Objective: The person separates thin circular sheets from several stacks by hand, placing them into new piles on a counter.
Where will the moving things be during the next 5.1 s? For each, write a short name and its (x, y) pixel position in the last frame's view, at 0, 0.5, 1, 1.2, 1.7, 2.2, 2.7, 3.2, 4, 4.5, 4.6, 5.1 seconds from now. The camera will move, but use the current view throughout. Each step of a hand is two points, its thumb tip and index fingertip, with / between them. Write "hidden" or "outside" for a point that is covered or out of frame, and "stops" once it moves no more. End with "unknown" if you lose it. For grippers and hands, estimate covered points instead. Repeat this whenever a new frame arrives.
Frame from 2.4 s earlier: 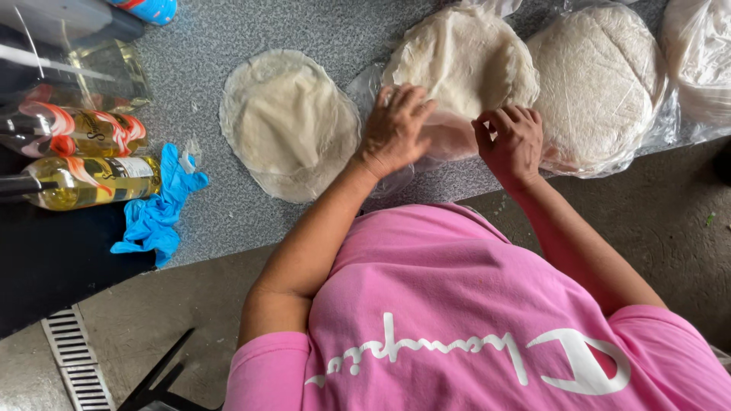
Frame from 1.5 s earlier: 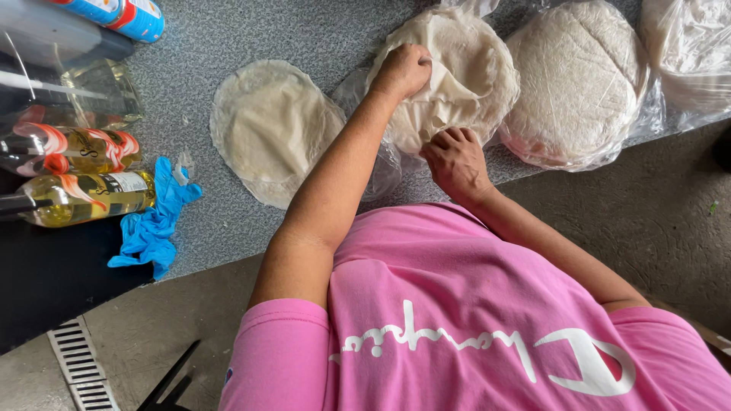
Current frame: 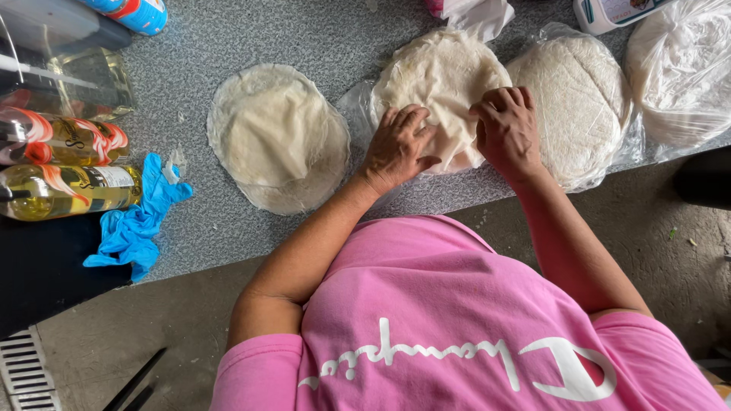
thin round wrapper sheet: (274, 129) (274, 129) (274, 129) (274, 129) (274, 129) (284, 128) (282, 133) (328, 139) (317, 175) (321, 175) (314, 175) (274, 181)
left hand: (446, 164)/(430, 131) (445, 152)/(440, 151) (440, 116)/(440, 90) (435, 134)/(429, 95) (288, 196)/(260, 170) (284, 170)/(282, 167) (289, 174)/(275, 159) (310, 204)/(295, 190) (187, 246)/(203, 229) (207, 223)/(207, 202) (198, 221)/(196, 200) (160, 216)/(156, 193)
right hand: (481, 115)/(475, 116) (475, 136)/(472, 133) (447, 123)/(451, 94) (440, 135)/(461, 93) (386, 181)/(377, 169) (309, 173)/(310, 166) (293, 162)/(298, 153) (281, 144)/(271, 141) (325, 149)/(265, 147) (324, 144)/(265, 142) (326, 146)/(266, 144) (326, 137)/(279, 139)

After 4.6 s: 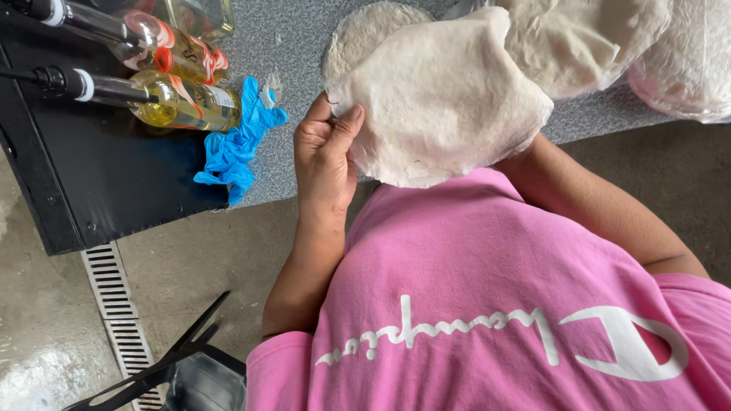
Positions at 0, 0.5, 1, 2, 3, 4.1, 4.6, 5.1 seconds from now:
thin round wrapper sheet: (441, 98) (395, 106) (443, 98) (465, 114) (546, 31) (533, 51) stops
stack of round wrapper sheets: (360, 37) (360, 37) (360, 37) (360, 37) (360, 37) outside (375, 11) (376, 9)
left hand: (358, 111)/(359, 89) (324, 103)/(321, 80) (475, 154)/(482, 119) (404, 119)/(405, 104) (487, 26)/outside (349, 99)/(347, 107) (355, 111)/(355, 103) (355, 106)/(346, 89)
right hand: (501, 34)/(427, 38) (481, 40)/(422, 48) (484, 52)/(427, 50) (523, 74)/(475, 73) (573, 61)/(597, 40) (406, 135)/(406, 120) (388, 125)/(388, 114) (396, 114)/(400, 111)

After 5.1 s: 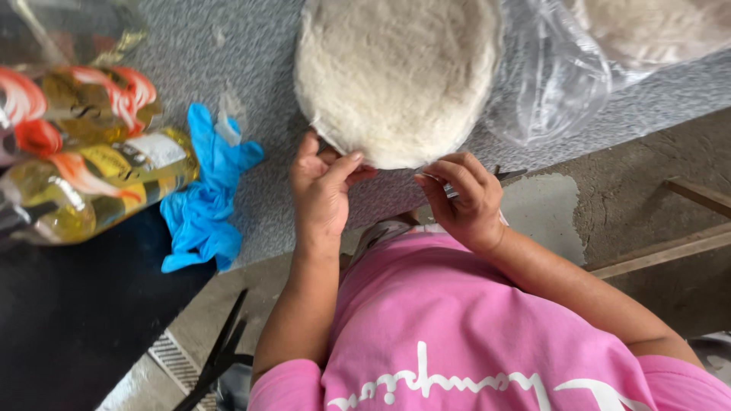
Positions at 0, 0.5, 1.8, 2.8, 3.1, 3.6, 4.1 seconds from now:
stack of round wrapper sheets: (397, 69) (415, 70) (415, 64) (397, 73) (405, 66) (417, 63) (366, 28)
left hand: (358, 152)/(339, 115) (353, 155)/(326, 112) (465, 125)/(456, 105) (413, 102)/(413, 114) (414, 108)/(423, 112) (373, 79)/(381, 80) (217, 0)/outside
right hand: (424, 169)/(432, 166) (477, 137)/(465, 138) (499, 99)/(488, 102) (426, 138)/(437, 124) (431, 137)/(448, 113) (445, 139)/(458, 101) (501, 88)/(454, 75)

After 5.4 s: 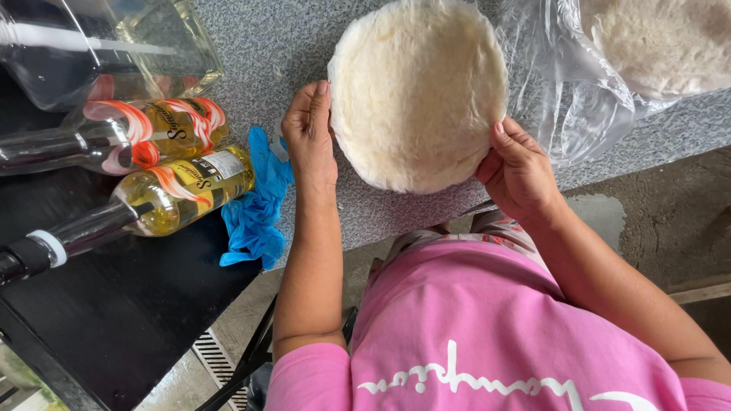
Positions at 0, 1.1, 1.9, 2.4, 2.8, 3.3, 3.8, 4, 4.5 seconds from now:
stack of round wrapper sheets: (418, 96) (398, 85) (398, 90) (399, 89) (408, 89) (411, 90) stops
left hand: (318, 89)/(334, 93) (431, 134)/(433, 130) (442, 136)/(440, 139) (435, 122)/(435, 123) (437, 159)/(437, 154) (443, 156)/(439, 153) (443, 155)/(441, 153) (448, 155)/(444, 152) (450, 156)/(445, 157)
right hand: (499, 122)/(477, 113) (428, 173)/(446, 109) (446, 150)/(456, 135) (438, 185)/(447, 155) (435, 180)/(447, 161) (437, 179)/(449, 160) (446, 169)/(452, 161) (448, 169)/(454, 160) (454, 164)/(455, 160)

